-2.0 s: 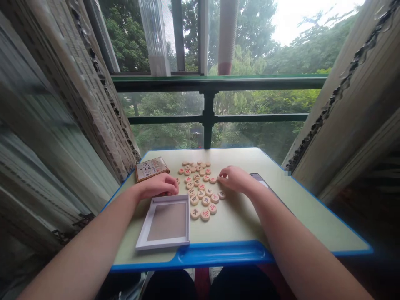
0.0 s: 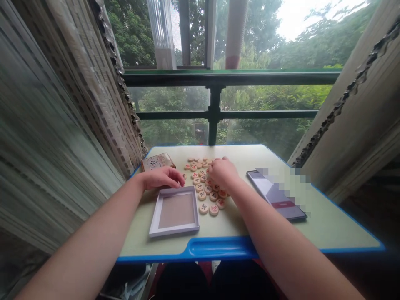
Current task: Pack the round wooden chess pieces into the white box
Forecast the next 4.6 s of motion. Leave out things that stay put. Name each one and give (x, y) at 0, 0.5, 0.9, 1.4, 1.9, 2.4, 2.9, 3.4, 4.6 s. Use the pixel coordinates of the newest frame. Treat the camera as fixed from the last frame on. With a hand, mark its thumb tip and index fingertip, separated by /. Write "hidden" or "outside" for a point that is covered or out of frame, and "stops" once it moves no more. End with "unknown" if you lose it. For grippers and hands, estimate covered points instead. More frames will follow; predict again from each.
right hand: (211, 167)/(212, 171) (209, 166)/(206, 168) (197, 166)/(196, 167) (197, 170)/(198, 169) (197, 173)/(197, 171) (197, 167)/(200, 173) (202, 170)/(199, 168) (200, 170)/(201, 169) (206, 164)/(203, 160)

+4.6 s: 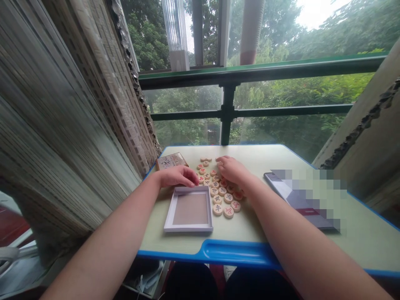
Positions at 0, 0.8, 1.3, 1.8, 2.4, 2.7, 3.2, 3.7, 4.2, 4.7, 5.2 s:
white shallow box: (190, 208) (190, 208) (190, 208) (190, 208) (190, 208) (190, 208) (190, 208) (190, 208) (190, 208) (190, 215) (189, 221)
round wooden chess piece: hidden hidden hidden hidden hidden hidden hidden hidden (221, 167) (223, 165) (191, 205)
left hand: (193, 187)/(199, 183) (194, 188)/(198, 184) (194, 188)/(198, 183) (194, 187)/(198, 184) (194, 188)/(199, 183) (194, 187)/(198, 183) (193, 188)/(198, 183) (194, 174)/(197, 175) (194, 180)/(194, 180) (195, 192)/(198, 191) (172, 202)/(179, 196)
right hand: (219, 164)/(217, 159) (224, 171)/(221, 165) (224, 168)/(220, 166) (222, 165)/(219, 157) (215, 168)/(214, 168) (220, 170)/(216, 171) (220, 165)/(219, 167) (220, 166)/(217, 165) (222, 167)/(220, 169) (216, 166)/(215, 159) (186, 209)/(186, 209)

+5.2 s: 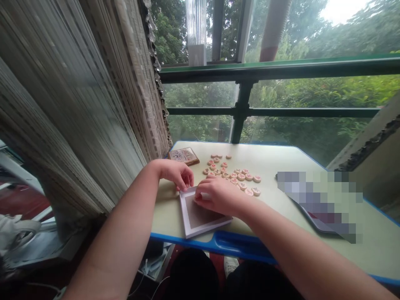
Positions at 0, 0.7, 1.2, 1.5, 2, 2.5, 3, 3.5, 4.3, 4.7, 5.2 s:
round wooden chess piece: (204, 197) (197, 195) (191, 195) (192, 196) (192, 196) (192, 196) (192, 196) (192, 196) (192, 196) (192, 196) hidden
round wooden chess piece: hidden hidden hidden hidden hidden hidden (221, 170) (211, 171) (203, 202) (195, 193) (190, 194)
left hand: (186, 192)/(191, 188) (188, 191)/(194, 189) (186, 191)/(194, 188) (186, 190)/(193, 188) (189, 187)/(191, 186) (199, 177)/(189, 184) (199, 176)/(188, 183) (196, 182)/(189, 183) (192, 188)/(186, 181) stops
right hand: (199, 201)/(199, 201) (197, 196)/(197, 196) (195, 193)/(193, 194) (200, 188)/(196, 190) (209, 171)/(207, 167) unknown

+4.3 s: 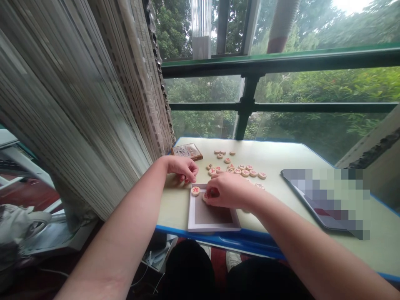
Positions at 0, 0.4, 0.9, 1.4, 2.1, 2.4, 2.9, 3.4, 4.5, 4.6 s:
white shallow box: (212, 208) (212, 208) (212, 208) (212, 208) (214, 205) (215, 198) stops
round wooden chess piece: (206, 197) (199, 188) (194, 189) (193, 189) (202, 179) stops
left hand: (196, 183)/(190, 176) (196, 183)/(191, 177) (196, 182)/(191, 176) (196, 181)/(191, 176) (203, 174)/(198, 173) (208, 168)/(206, 168) (206, 169)/(205, 170) (205, 169)/(205, 175) (212, 156)/(210, 161) (212, 156)/(210, 162)
right hand: (208, 199)/(213, 197) (196, 190)/(202, 187) (195, 192)/(199, 188) (197, 190)/(198, 188) (209, 184)/(204, 184) (215, 176)/(210, 175) (258, 151)/(251, 149) (254, 156)/(248, 152) (223, 150)/(220, 146) (222, 152)/(219, 150)

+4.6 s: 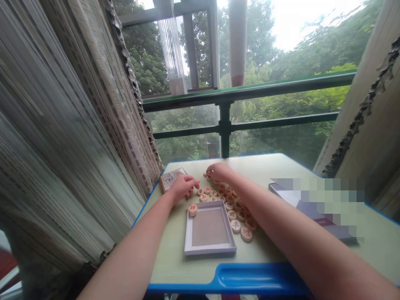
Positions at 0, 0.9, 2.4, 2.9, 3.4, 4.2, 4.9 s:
left hand: (200, 181)/(199, 187) (199, 182)/(197, 188) (199, 185)/(194, 189) (197, 186)/(192, 190) (194, 195)/(193, 194) (192, 199)/(192, 199) (191, 203)/(194, 201)
right hand: (209, 174)/(207, 172) (224, 176)/(217, 176) (210, 178)/(203, 177) (214, 181)/(209, 180) (204, 180)/(204, 180) (229, 179)/(227, 179) (233, 183)/(231, 184)

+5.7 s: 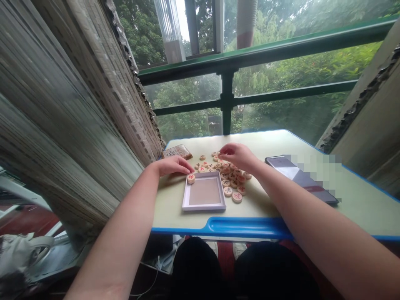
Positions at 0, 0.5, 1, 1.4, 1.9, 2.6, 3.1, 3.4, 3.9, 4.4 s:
round wooden chess piece: (221, 156) (200, 186) (200, 182) (197, 185) (195, 185) (192, 184) stops
right hand: (220, 156)/(220, 154) (202, 184)/(200, 184) (201, 182)/(203, 180) (198, 186)/(202, 183) (195, 185)/(201, 183) (193, 186)/(201, 184) (194, 182)/(204, 182) (217, 153)/(220, 159) (230, 161)/(228, 163) (232, 156)/(229, 157)

